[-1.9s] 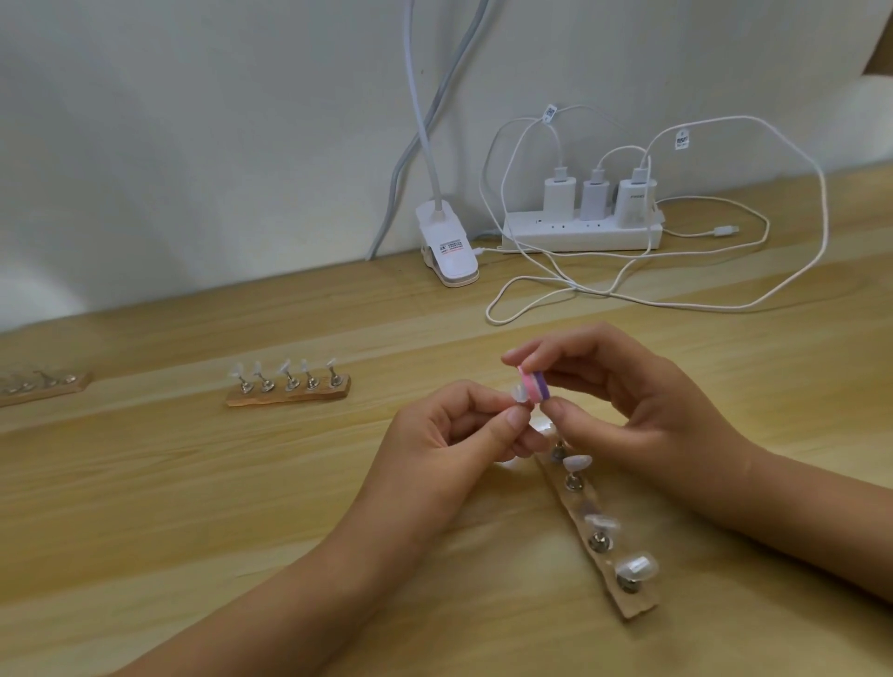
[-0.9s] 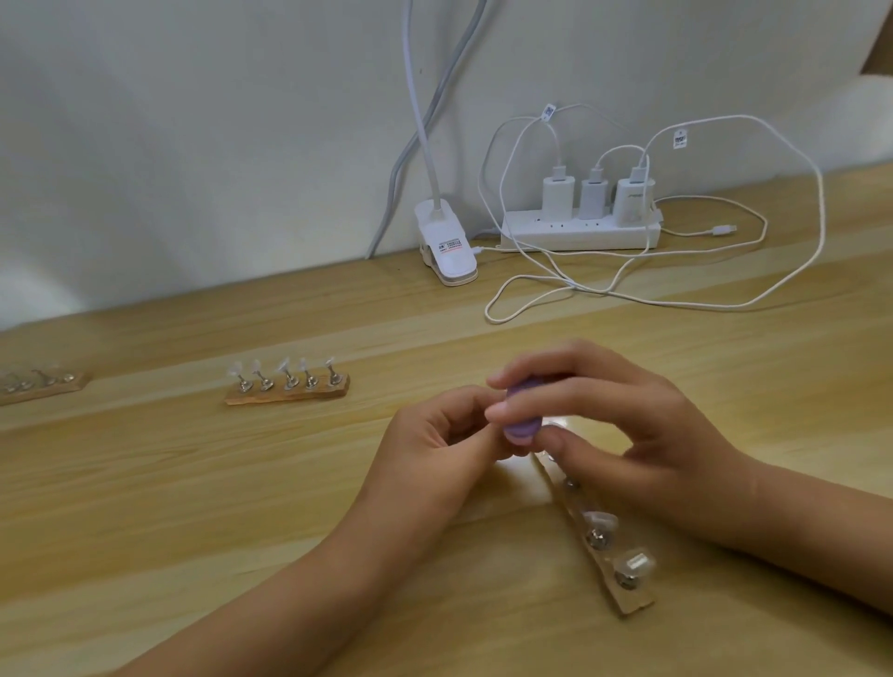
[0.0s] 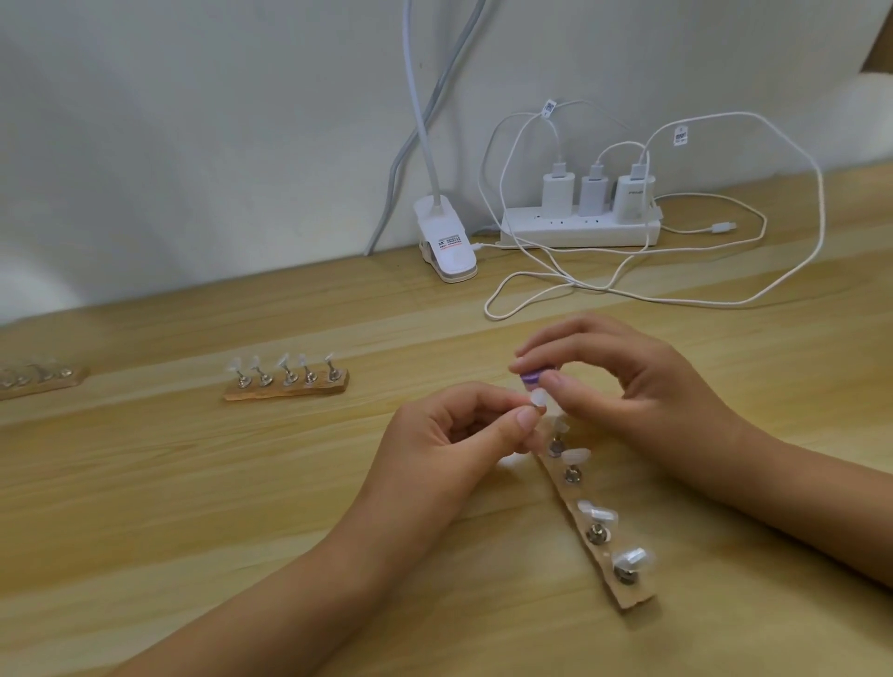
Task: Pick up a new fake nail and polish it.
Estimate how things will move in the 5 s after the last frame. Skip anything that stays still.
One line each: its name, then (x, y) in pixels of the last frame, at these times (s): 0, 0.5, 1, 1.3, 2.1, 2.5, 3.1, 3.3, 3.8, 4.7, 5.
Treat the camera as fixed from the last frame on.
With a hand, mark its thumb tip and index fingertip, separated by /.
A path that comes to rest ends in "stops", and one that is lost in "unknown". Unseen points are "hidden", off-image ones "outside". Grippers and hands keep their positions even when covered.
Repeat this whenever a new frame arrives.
pink and purple nail buffer: (534, 378) (554, 358) (569, 344) (562, 355) (561, 352) (583, 318) (553, 326) (552, 335) (535, 390) (537, 397) (534, 388)
fake nail on metal stand: (539, 401) (525, 390) (551, 423) (600, 476) (601, 490) stops
fake nail on metal stand: (599, 521) (599, 521) (599, 521) (599, 521) (611, 519) (558, 445) (512, 369) (526, 383) hidden hidden hidden
left hand: (534, 416)/(546, 410) (525, 404)/(543, 395) (565, 450)/(559, 443) (593, 488)/(606, 463) (627, 549)/(592, 512) (586, 474)/(573, 462) (533, 387)/(546, 370) (539, 399)/(551, 388) (538, 406)/(551, 403) (549, 412)/(557, 429) (548, 414)/(558, 430)
right hand: (533, 376)/(516, 369) (551, 368)/(523, 338) (565, 342)/(556, 325) (554, 345)/(549, 337) (555, 344)/(546, 334) (605, 299)/(558, 292) (577, 327)/(532, 297) (563, 347)/(528, 315) (543, 386)/(506, 366) (555, 385)/(506, 392) (552, 386)/(504, 394)

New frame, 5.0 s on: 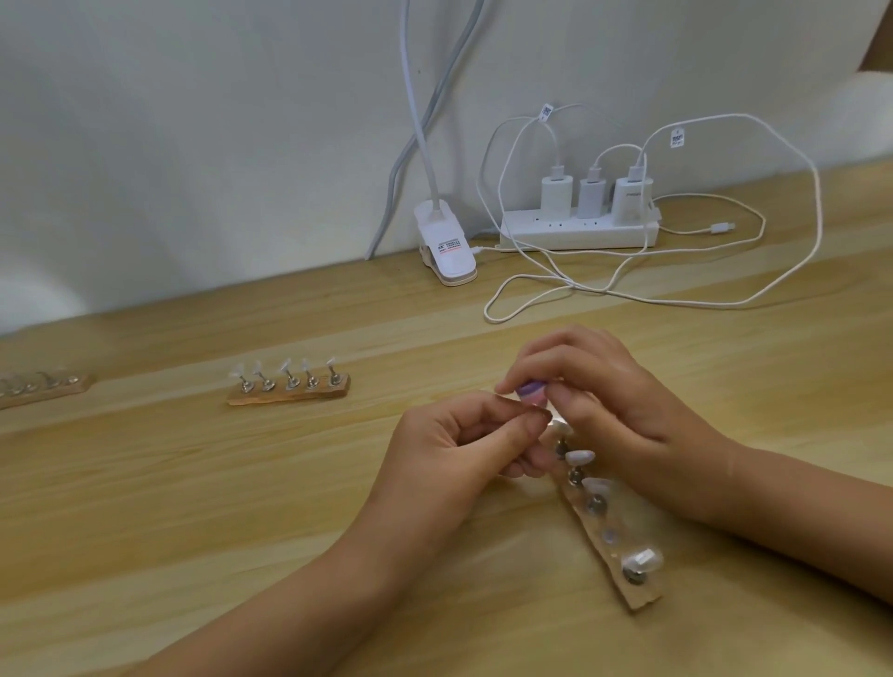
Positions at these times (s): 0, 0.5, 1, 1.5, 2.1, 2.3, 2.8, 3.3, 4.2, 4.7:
pink and purple nail buffer: (532, 391) (530, 402) (528, 385) (537, 361) (532, 375) (531, 385) (533, 374) (542, 411) (541, 394) (540, 381)
left hand: (545, 416)/(555, 432) (548, 408)/(557, 423) (540, 407)/(552, 411) (530, 408)/(546, 408) (524, 403)/(542, 400) (524, 404)/(544, 411) (533, 410)/(553, 417) (554, 426)/(559, 447) (540, 417)/(557, 428) (532, 408)/(554, 414)
right hand: (549, 389)/(502, 397) (544, 396)/(494, 396) (539, 388)/(503, 360) (542, 386)/(520, 349) (543, 390)/(518, 356) (541, 395)/(512, 369) (538, 389)/(509, 361) (561, 392)/(512, 406) (542, 395)/(514, 380) (539, 391)/(519, 365)

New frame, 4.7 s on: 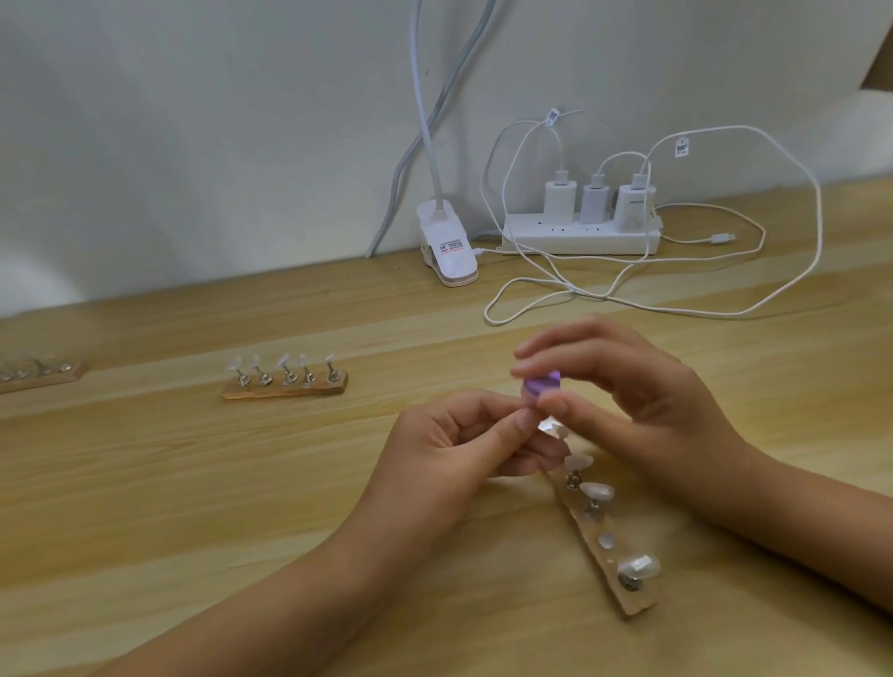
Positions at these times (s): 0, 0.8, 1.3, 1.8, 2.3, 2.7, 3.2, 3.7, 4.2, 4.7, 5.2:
pink and purple nail buffer: (541, 384) (546, 347) (538, 351) (541, 355) (537, 356) (550, 351) (557, 335) (542, 378) (531, 419) (533, 417) (526, 397)
fake nail on metal stand: hidden (540, 398) (637, 535) (591, 514) stops
large fake nail on metal stand: (636, 571) (636, 571) (636, 571) (636, 571) (635, 543) (635, 521) (493, 365) hidden hidden hidden hidden
left hand: (532, 411)/(553, 418) (540, 417)/(557, 418) (620, 538)/(635, 521) (583, 518)/(571, 520) (627, 565)/(627, 526) (628, 514)/(639, 504) (506, 375)/(533, 378) (527, 403)/(550, 398) (533, 416)/(548, 411) (546, 418)/(547, 414) (550, 419)/(548, 425)
right hand: (540, 394)/(521, 367) (552, 361)/(543, 337) (546, 361)/(536, 344) (549, 362)/(536, 348) (544, 364)/(534, 351) (564, 344)/(546, 332) (564, 341)/(533, 315) (534, 391)/(522, 351) (524, 414)/(504, 388) (525, 408)/(500, 381) (524, 400)/(504, 388)

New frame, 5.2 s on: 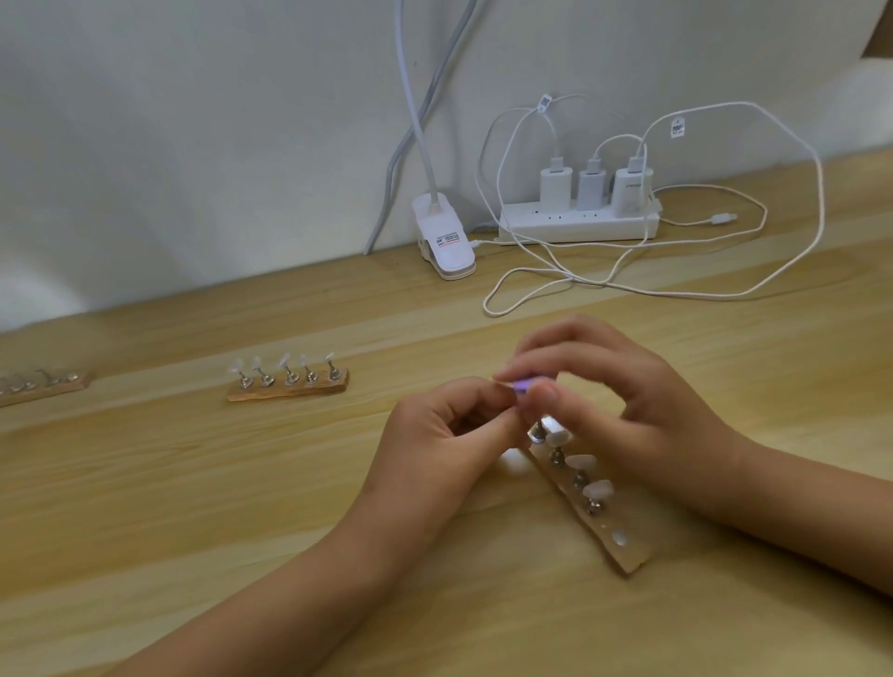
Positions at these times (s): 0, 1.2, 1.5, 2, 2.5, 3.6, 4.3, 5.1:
pink and purple nail buffer: (525, 388) (531, 385) (535, 372) (551, 329) (574, 309) (536, 395) (532, 392) (529, 396)
large fake nail on metal stand: hidden hidden hidden (520, 379) (508, 364) hidden hidden hidden
left hand: (550, 408)/(547, 415) (523, 396)/(537, 389) (521, 396)/(538, 393) (523, 391)/(534, 384) (515, 385)/(530, 369) (539, 411)/(543, 414) (535, 408)/(537, 419) (534, 406)/(532, 414)
right hand: (522, 391)/(503, 379) (530, 389)/(518, 358) (529, 386)/(522, 353) (556, 342)/(544, 315) (591, 299)/(560, 288) (541, 387)/(517, 379) (535, 388)/(511, 380) (529, 388)/(507, 373)

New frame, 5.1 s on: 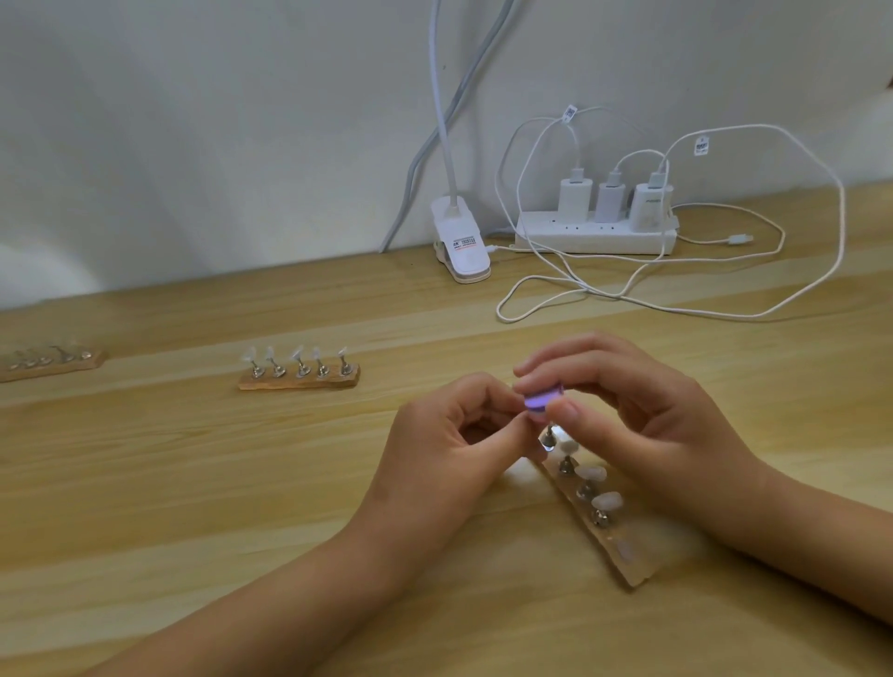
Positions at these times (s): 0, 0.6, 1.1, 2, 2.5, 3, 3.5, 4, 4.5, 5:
pink and purple nail buffer: (543, 402) (546, 397) (548, 382) (545, 392) (578, 354) (579, 387) (523, 354) stops
large fake nail on metal stand: hidden hidden hidden (527, 381) (542, 386) (558, 409) (533, 388) (542, 388) (530, 390) (523, 376)
left hand: (546, 413)/(545, 420) (546, 410)/(543, 412) (546, 408)/(539, 408) (536, 392)/(531, 398) (549, 401)/(546, 391) (558, 423)/(550, 421) (543, 400)/(544, 391) (535, 407)/(527, 407) (529, 402)/(523, 403) (530, 396)/(521, 395)
right hand: (544, 395)/(522, 379) (548, 393)/(525, 370) (545, 391)/(529, 365) (549, 392)/(521, 356) (600, 335)/(555, 329) (564, 379)/(562, 371) (554, 367)/(542, 329) (551, 395)/(511, 383) (535, 401)/(497, 360) (556, 388)/(517, 347)

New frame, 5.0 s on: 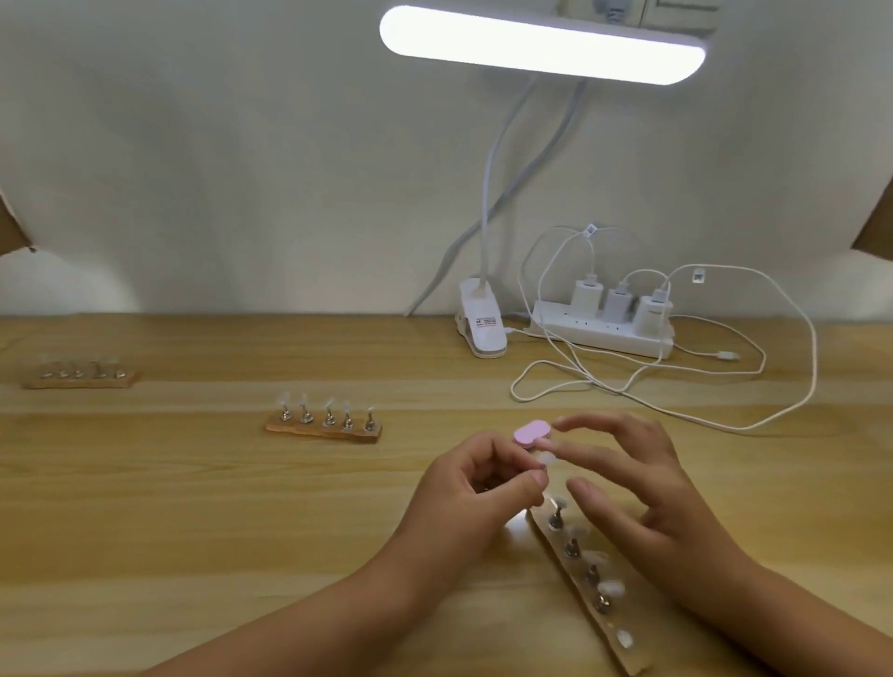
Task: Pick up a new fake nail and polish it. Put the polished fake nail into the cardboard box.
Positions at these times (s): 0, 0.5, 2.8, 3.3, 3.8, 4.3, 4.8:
pink and purple nail buffer: (532, 433) (532, 433) (532, 433) (532, 433) (532, 433) (527, 435) (577, 410)
cardboard strip with fake nails: (587, 581) (587, 581) outside hidden hidden hidden hidden
cardboard strip with fake nails: (322, 429) (322, 429) (322, 429) (322, 429) (322, 429) (329, 429) (523, 537)
right hand: (574, 475)/(541, 433) (557, 485)/(539, 447) outside outside (530, 454)/(523, 399) (502, 436)/(508, 411) (592, 378)/(545, 395)

